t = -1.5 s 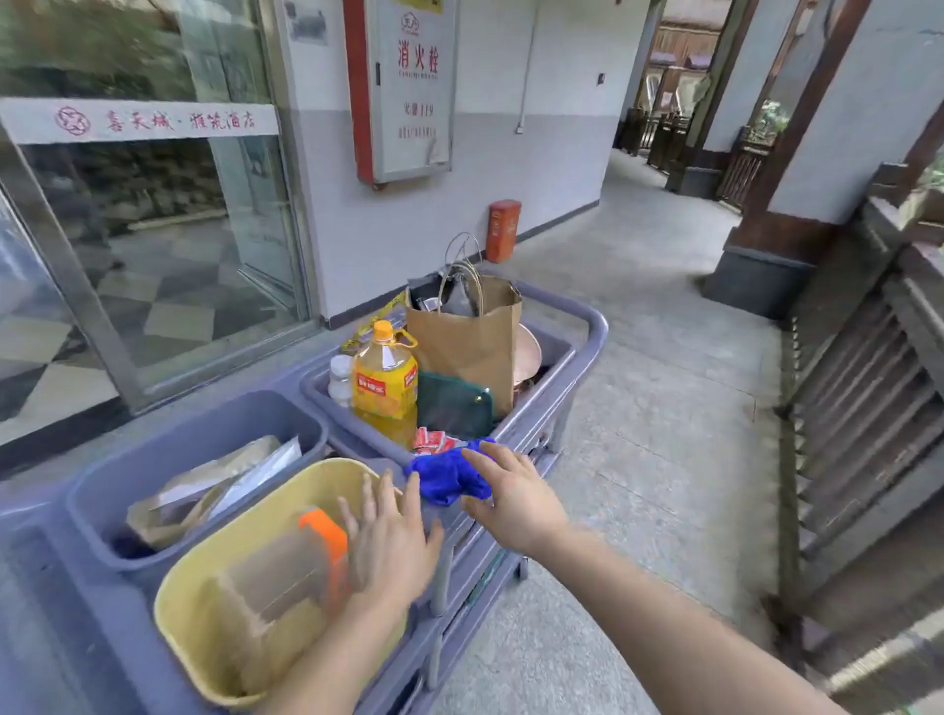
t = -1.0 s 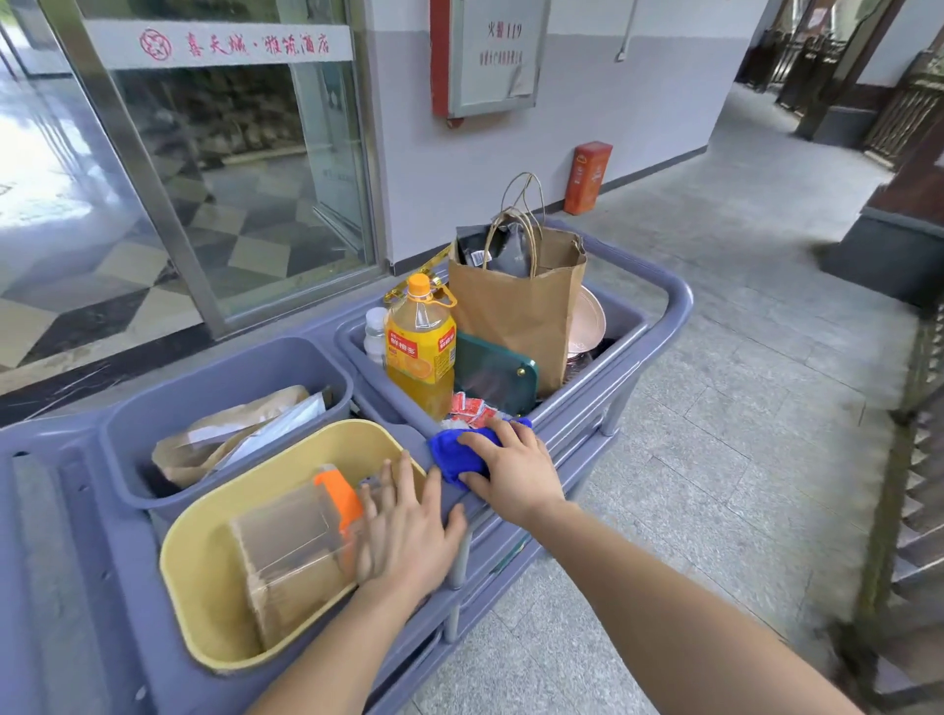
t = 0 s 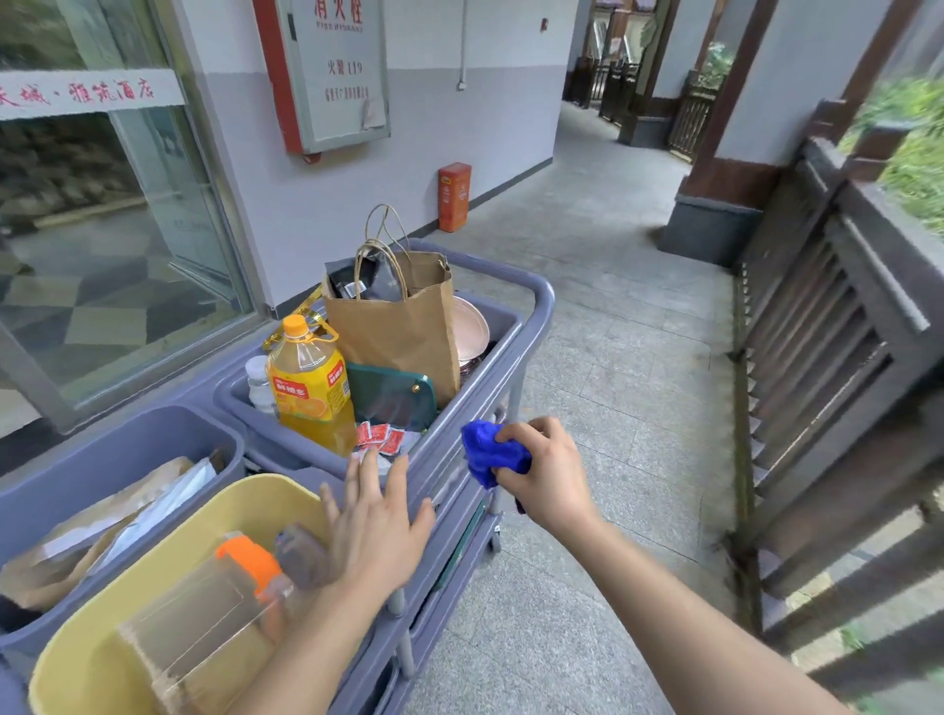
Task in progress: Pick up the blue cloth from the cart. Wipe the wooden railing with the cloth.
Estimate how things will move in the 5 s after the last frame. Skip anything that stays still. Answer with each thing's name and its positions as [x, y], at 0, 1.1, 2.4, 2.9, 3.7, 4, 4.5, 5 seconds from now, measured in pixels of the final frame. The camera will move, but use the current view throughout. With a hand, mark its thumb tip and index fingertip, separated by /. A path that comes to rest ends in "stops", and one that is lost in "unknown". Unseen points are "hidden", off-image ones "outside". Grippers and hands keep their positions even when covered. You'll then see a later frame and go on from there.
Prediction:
blue cloth: [494, 451] outside hidden outside outside outside outside outside
left hand: [425, 498]/[399, 453] outside outside outside outside outside outside outside
right hand: [508, 474]/[498, 443] outside unknown

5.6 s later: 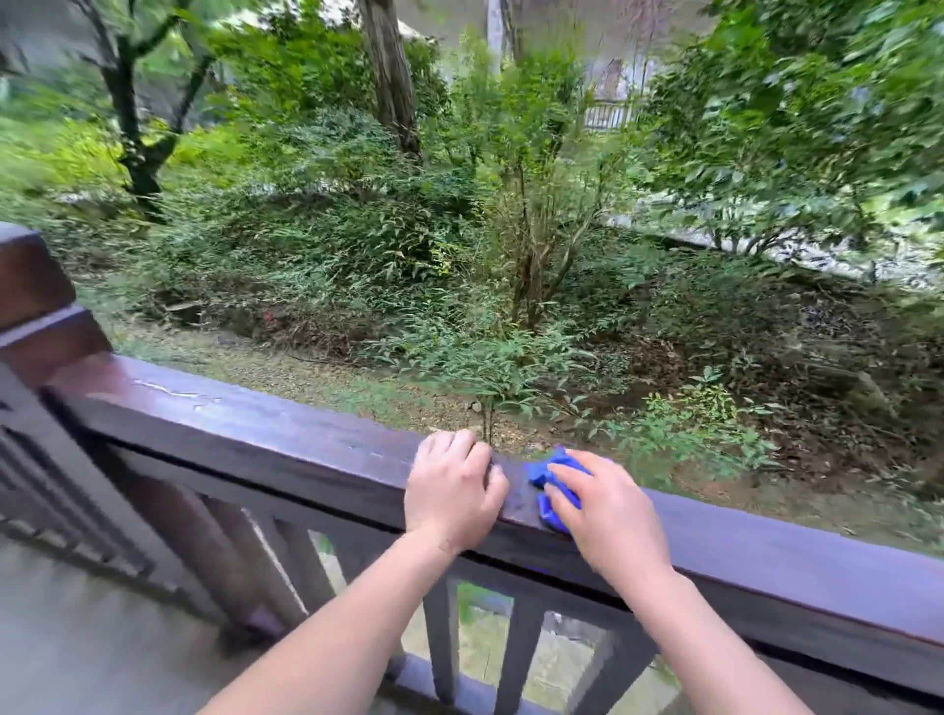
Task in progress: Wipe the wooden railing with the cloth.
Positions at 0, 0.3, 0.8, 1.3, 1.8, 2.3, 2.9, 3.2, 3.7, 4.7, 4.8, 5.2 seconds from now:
blue cloth: [558, 489] [516, 490] [463, 466] [417, 473] [482, 465] [382, 439] [361, 435] [330, 431] [325, 428] [255, 409] [243, 414] [270, 413]
left hand: [491, 470]/[479, 476] [384, 433]/[384, 428] [343, 431]/[346, 432] [343, 431]/[347, 432] [342, 430]/[348, 427] [339, 426]/[345, 427] [261, 419]/[271, 405] [257, 416]/[271, 403] [258, 417]/[272, 402] [119, 363]/[134, 356] [110, 358]/[131, 358] [110, 362]/[133, 362]
right hand: [557, 492]/[558, 480] [510, 502]/[509, 486] [456, 472]/[460, 459] [412, 491]/[416, 469] [477, 476]/[476, 460] [380, 446]/[385, 441] [360, 443]/[363, 430] [327, 442]/[333, 428] [317, 435]/[325, 427] [250, 421]/[255, 409] [237, 434]/[242, 415] [266, 432]/[271, 412]

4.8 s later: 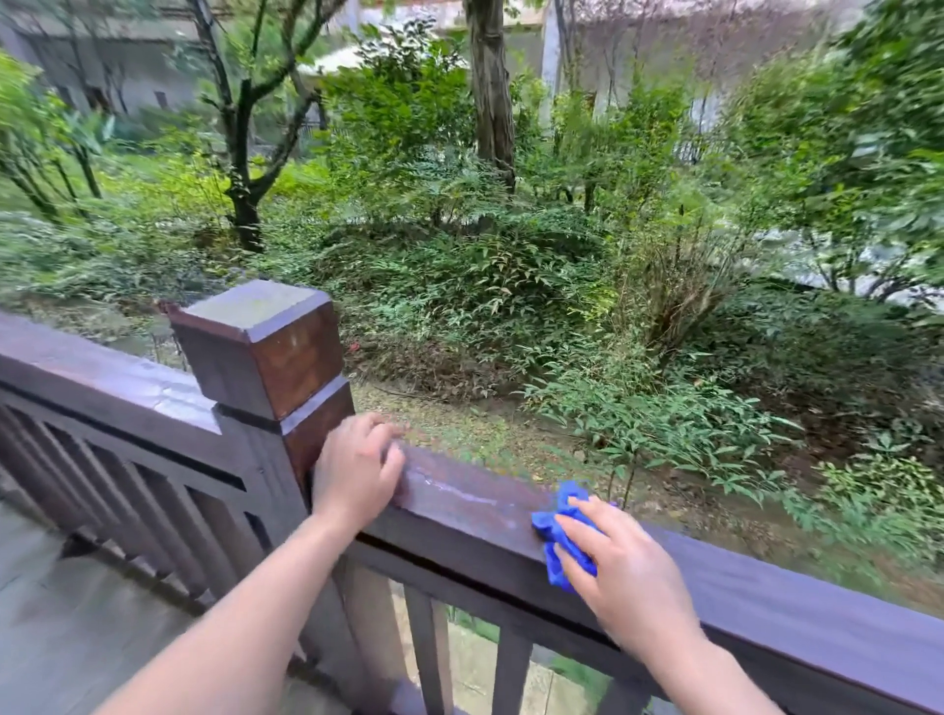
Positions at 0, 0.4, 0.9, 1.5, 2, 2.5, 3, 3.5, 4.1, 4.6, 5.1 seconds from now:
blue cloth: [565, 534] [598, 534] [547, 510] [545, 507] [477, 519] [510, 504] [467, 496] [465, 498] [421, 482] [419, 490] [415, 474]
left hand: [391, 449]/[395, 444] [379, 451]/[392, 447] [378, 447]/[390, 445] [377, 448]/[389, 446] [376, 448]/[388, 446] [376, 449]/[389, 446] [374, 449]/[389, 444] [375, 450]/[388, 447] [374, 447]/[387, 444] [375, 443]/[389, 446] [339, 413]/[355, 399]
right hand: [564, 563]/[566, 537] [600, 562]/[598, 533] [544, 518]/[545, 502] [544, 510]/[544, 501] [478, 544]/[479, 518] [507, 513]/[511, 496] [458, 513]/[466, 494] [467, 528]/[469, 503] [420, 503]/[424, 486] [426, 521]/[421, 492] [415, 486]/[415, 471]

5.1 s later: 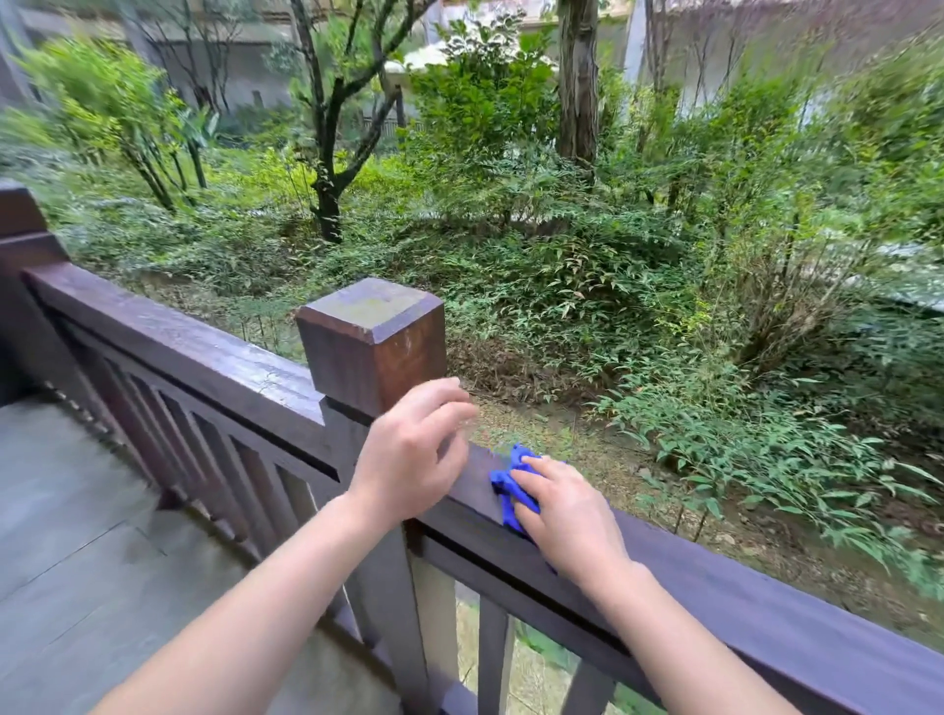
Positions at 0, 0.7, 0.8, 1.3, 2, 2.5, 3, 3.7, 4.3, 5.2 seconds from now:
blue cloth: [516, 488] [472, 502] [487, 476] [464, 459] [488, 492] [476, 479] [335, 504] [259, 398] [314, 385] [262, 388]
left hand: [456, 420]/[471, 407] [421, 347]/[427, 337] [423, 344]/[427, 338] [421, 338]/[428, 339] [415, 337]/[420, 358] [409, 356]/[415, 360] [308, 406]/[334, 386] [146, 410]/[175, 400] [247, 362]/[248, 365] [247, 368]/[246, 368]
right hand: [517, 501]/[516, 485] [474, 514]/[473, 504] [489, 485]/[490, 482] [466, 462]/[471, 462] [487, 516]/[485, 496] [475, 501]/[477, 498] [338, 507]/[329, 509] [255, 400]/[256, 386] [309, 394]/[318, 382] [255, 398]/[268, 384]

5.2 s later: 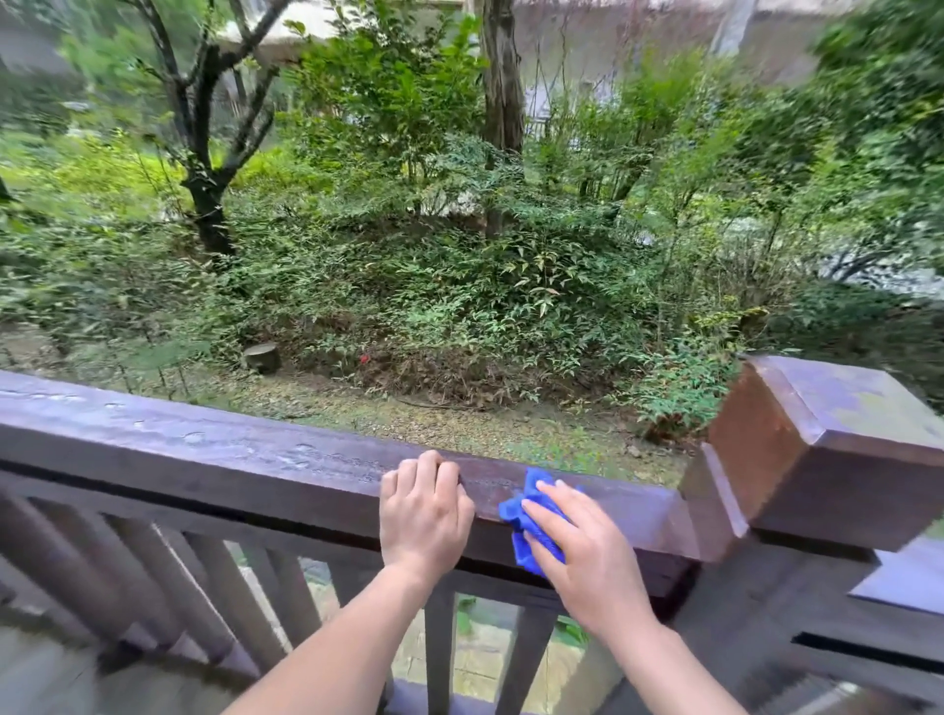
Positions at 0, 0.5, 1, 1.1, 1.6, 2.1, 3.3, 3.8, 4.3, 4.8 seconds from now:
blue cloth: [533, 520] [560, 484] [513, 481] [532, 496] [634, 496] [549, 479] [389, 456] [313, 461] [308, 448] [283, 438]
left hand: [453, 488]/[444, 488] [456, 489]/[447, 489] [456, 486]/[448, 485] [455, 488]/[446, 487] [457, 487]/[449, 486] [453, 485]/[446, 484] [232, 452]/[237, 452] stops
right hand: [536, 539]/[533, 510] [566, 487]/[567, 474] [511, 501]/[511, 481] [534, 522]/[532, 498] [644, 523]/[658, 494] [538, 504]/[546, 483] [389, 477]/[385, 452] [313, 493]/[311, 461] [312, 460]/[307, 441] [273, 461]/[278, 436]

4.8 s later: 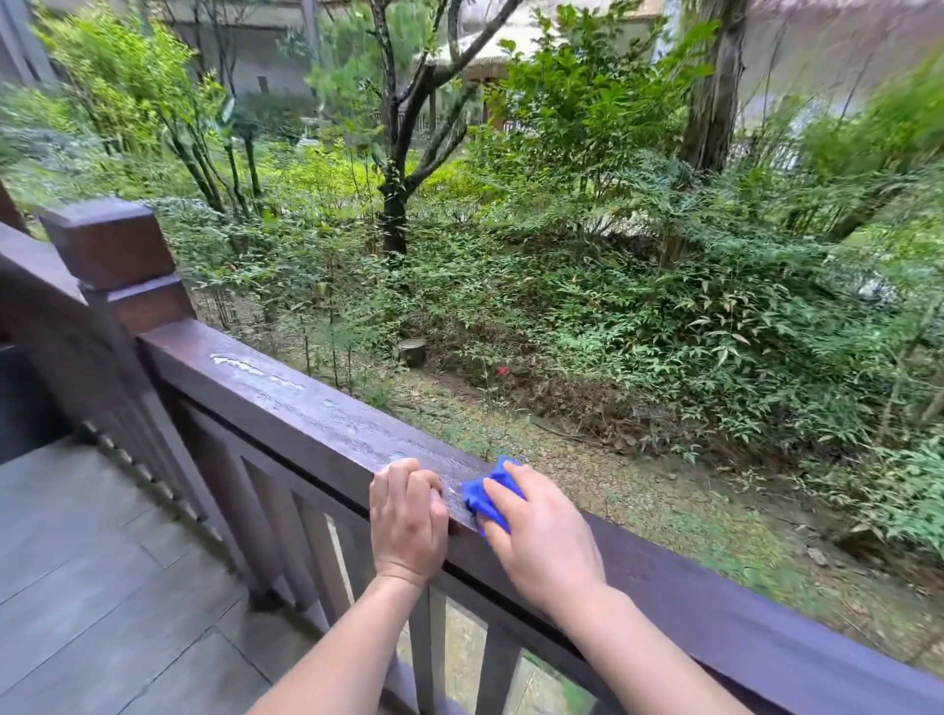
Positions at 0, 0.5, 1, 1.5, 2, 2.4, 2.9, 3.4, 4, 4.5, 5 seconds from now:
blue cloth: [493, 494] [463, 484] [440, 464] [449, 458] [393, 441] [372, 449] [351, 444] [346, 419] [304, 391] [296, 386] [293, 389]
left hand: [428, 489]/[433, 488] [355, 451]/[359, 452] [313, 422]/[318, 422] [309, 421]/[314, 420] [309, 422]/[314, 421] [307, 422]/[313, 422] [308, 423]/[313, 423] [308, 422]/[312, 423] [179, 337]/[192, 338] [190, 335]/[205, 340] [197, 338]/[208, 339]
right hand: [483, 521]/[485, 489] [461, 495]/[464, 471] [435, 477]/[444, 460] [446, 459]/[455, 447] [384, 456]/[401, 437] [364, 478]/[373, 445] [350, 468]/[355, 444] [342, 430]/[352, 410] [298, 397]/[309, 386] [289, 403]/[302, 386] [287, 405]/[303, 386]

